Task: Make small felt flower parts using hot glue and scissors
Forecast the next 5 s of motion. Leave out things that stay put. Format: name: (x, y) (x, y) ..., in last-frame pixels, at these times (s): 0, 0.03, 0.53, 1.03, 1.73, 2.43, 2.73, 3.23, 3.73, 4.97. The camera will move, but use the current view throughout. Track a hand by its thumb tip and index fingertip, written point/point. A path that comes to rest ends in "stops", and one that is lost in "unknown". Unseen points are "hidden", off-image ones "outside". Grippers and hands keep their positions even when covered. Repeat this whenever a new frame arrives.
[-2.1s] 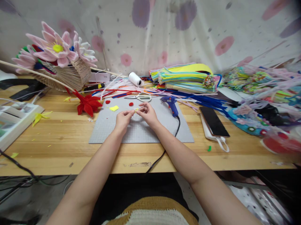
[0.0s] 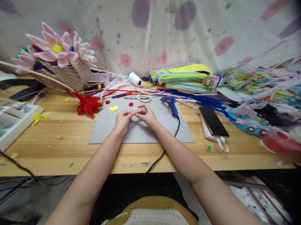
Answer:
small rolled yellow felt piece: (137, 110) (137, 109) (138, 110) (136, 111) (130, 110) stops
blue hot glue gun: (171, 104) (171, 104) (171, 104) (171, 104) (160, 107) (149, 110) (149, 110) (148, 110) (148, 110) (156, 105)
left hand: (137, 111)/(134, 112) (137, 112)/(134, 112) (137, 112)/(134, 113) (137, 113)/(135, 113) (130, 110)/(129, 111) (132, 111)/(130, 112) stops

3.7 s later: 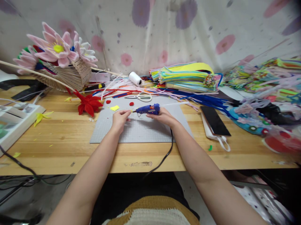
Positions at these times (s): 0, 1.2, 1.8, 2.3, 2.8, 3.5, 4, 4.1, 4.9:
small rolled yellow felt piece: (131, 111) (133, 110) (132, 110) (132, 110) (136, 111) (136, 110) (137, 111) (137, 111) (135, 111)
blue hot glue gun: (149, 109) (156, 104) (172, 100) (170, 103) stops
left hand: (132, 111)/(131, 112) (134, 111)/(131, 112) (133, 111)/(130, 112) (132, 110)/(129, 111) (136, 111)/(133, 113) (137, 110)/(137, 111) (138, 111)/(133, 115) stops
right hand: (146, 116)/(146, 113) (151, 109)/(153, 110) (166, 101)/(169, 104) (166, 110)/(174, 110) (134, 114)/(138, 108) (135, 115)/(140, 110) (133, 116)/(138, 110) (134, 116)/(139, 110) (134, 120)/(137, 114)

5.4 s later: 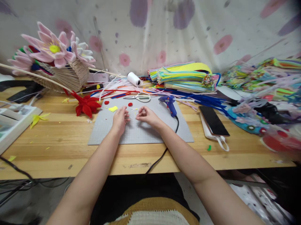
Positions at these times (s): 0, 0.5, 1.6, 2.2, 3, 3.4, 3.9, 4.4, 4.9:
small rolled yellow felt piece: (127, 111) (135, 114) (137, 115) (131, 117) (131, 113) (136, 115) (129, 110) (136, 114) (121, 109)
left hand: (126, 105)/(126, 108) (135, 109)/(132, 113) (139, 116)/(130, 112) (126, 114)/(124, 112) (131, 113)/(131, 114) (137, 116)/(136, 117) (130, 111)/(125, 106) (136, 116)/(135, 109) (123, 110)/(116, 106)
right hand: (136, 119)/(140, 112) (137, 117)/(141, 111) (137, 115)/(140, 110) (141, 113)/(144, 111) (140, 115)/(141, 113) (137, 115)/(138, 115) (138, 114)/(138, 114) (139, 114)/(139, 114) (138, 109)/(138, 109)

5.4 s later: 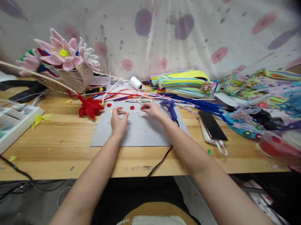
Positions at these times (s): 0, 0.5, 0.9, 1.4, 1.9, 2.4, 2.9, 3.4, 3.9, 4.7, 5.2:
small rolled yellow felt piece: (126, 112) (131, 115) (134, 117) (132, 116) (113, 112) (133, 117) (133, 117) (133, 116) stops
small rolled yellow felt piece: (141, 110) (140, 116) (138, 117) (134, 118) (138, 118) (136, 117) (136, 118) (136, 117) stops
left hand: (128, 114)/(122, 109) (133, 115)/(128, 110) (138, 118)/(133, 111) (134, 115)/(128, 110) (117, 109)/(110, 108) (135, 118)/(131, 112) (136, 119)/(133, 113) (135, 119)/(133, 112) (135, 115)/(136, 113) (137, 116)/(134, 111) (138, 115)/(134, 111)
right hand: (143, 111)/(141, 111) (141, 117)/(140, 115) (139, 116)/(139, 114) (134, 122)/(135, 119) (138, 119)/(136, 119) (139, 118)/(136, 118) (138, 119)/(135, 118) (136, 117)/(137, 118) (137, 115)/(139, 117) stops

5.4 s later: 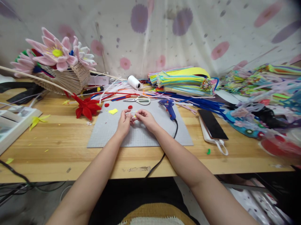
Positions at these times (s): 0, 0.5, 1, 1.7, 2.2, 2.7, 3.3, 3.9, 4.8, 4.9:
small rolled yellow felt piece: (131, 116) (130, 114) (116, 111) stops
small rolled yellow felt piece: (134, 117) (133, 115) (122, 111) (122, 111) (123, 111) (122, 111) (124, 112) (124, 110) hidden hidden
white-handled scissors: (139, 101) (139, 101) (136, 101) (140, 99) (139, 108) (139, 98) (136, 117) stops
left hand: (132, 112)/(131, 111) (132, 114)/(128, 110) (122, 110)/(116, 110) (120, 110)/(116, 110) (121, 111)/(117, 110) (120, 111)/(115, 110) (123, 110)/(117, 108) stops
right hand: (134, 113)/(137, 115) (134, 113)/(135, 114) (142, 102)/(138, 100) (141, 102)/(142, 103) (137, 110)/(142, 111) (136, 104)/(141, 103) (134, 124)/(138, 116) (131, 124)/(136, 123) (130, 123)/(137, 125) (130, 123)/(138, 125)

